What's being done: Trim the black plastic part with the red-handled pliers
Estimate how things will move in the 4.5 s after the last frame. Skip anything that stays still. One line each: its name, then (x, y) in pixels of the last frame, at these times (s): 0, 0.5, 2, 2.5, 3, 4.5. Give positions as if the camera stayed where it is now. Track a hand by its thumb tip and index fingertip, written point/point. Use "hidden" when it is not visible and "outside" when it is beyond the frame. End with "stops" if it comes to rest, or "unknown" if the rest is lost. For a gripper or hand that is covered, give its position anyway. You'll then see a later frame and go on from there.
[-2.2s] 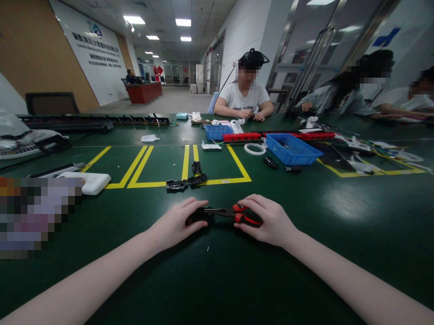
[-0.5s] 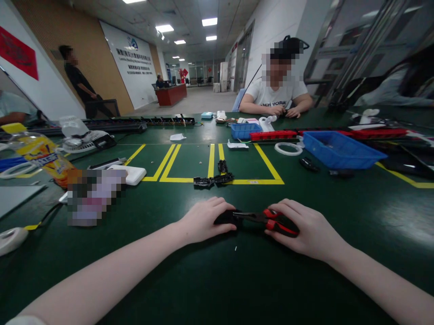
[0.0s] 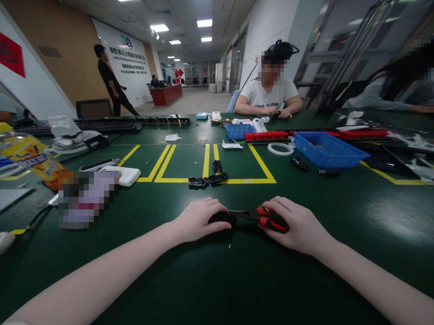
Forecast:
red-handled pliers: (261, 218) (260, 218) (253, 227) (258, 220) (256, 222) (257, 224)
left hand: (230, 224)/(226, 216) (223, 223)/(231, 207) (231, 244)/(241, 212) (233, 236)/(236, 219) (232, 234)/(233, 217) (231, 230)/(236, 208)
right hand: (265, 224)/(261, 209) (266, 226)/(262, 210) (261, 234)/(256, 217) (263, 228)/(258, 210) (262, 231)/(255, 211) (257, 234)/(257, 217)

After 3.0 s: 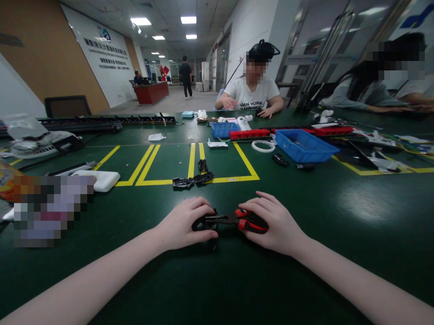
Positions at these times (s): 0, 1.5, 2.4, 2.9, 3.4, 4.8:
left hand: (216, 233)/(217, 217) (215, 229)/(220, 207) (212, 229)/(209, 206) (212, 236)/(208, 219) (214, 232)/(210, 212) (211, 221)/(210, 209)
right hand: (246, 227)/(238, 208) (241, 231)/(240, 214) (240, 233)/(240, 214) (240, 235)/(239, 216) (239, 231)/(241, 212) (241, 224)/(243, 209)

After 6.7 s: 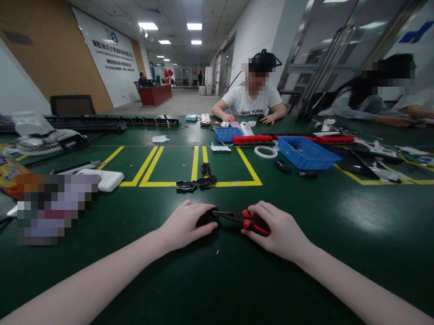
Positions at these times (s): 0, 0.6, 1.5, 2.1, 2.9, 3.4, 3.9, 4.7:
left hand: (216, 224)/(217, 208) (217, 225)/(219, 210) (217, 225)/(218, 217) (214, 226)/(217, 208) (210, 219)/(226, 203) (216, 227)/(221, 202) (214, 232)/(222, 217) (217, 230)/(220, 214)

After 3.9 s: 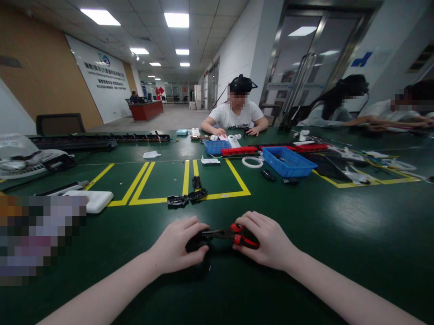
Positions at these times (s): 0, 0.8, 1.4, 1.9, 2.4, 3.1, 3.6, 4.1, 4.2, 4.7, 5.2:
left hand: (204, 247)/(212, 230) (207, 244)/(209, 227) (205, 242)/(209, 223) (205, 243)/(210, 223) (206, 244)/(209, 226) (208, 245)/(207, 229) (208, 244)/(205, 229) (207, 243)/(201, 228) (207, 244)/(201, 229) (205, 244)/(203, 229) (202, 244)/(205, 229)

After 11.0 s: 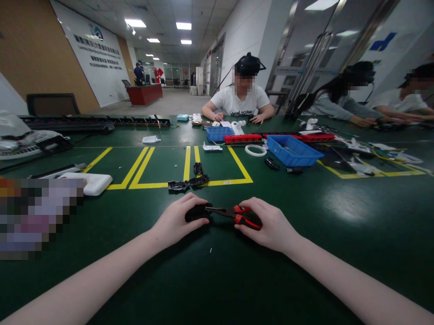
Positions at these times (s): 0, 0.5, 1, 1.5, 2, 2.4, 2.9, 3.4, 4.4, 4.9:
left hand: (206, 220)/(210, 203) (207, 219)/(209, 204) (206, 220)/(210, 203) (204, 218)/(210, 202) (206, 219)/(207, 204) (208, 221)/(201, 210) (209, 222)/(198, 216) (208, 221)/(199, 212) (205, 221)/(201, 207) (205, 222)/(202, 207)

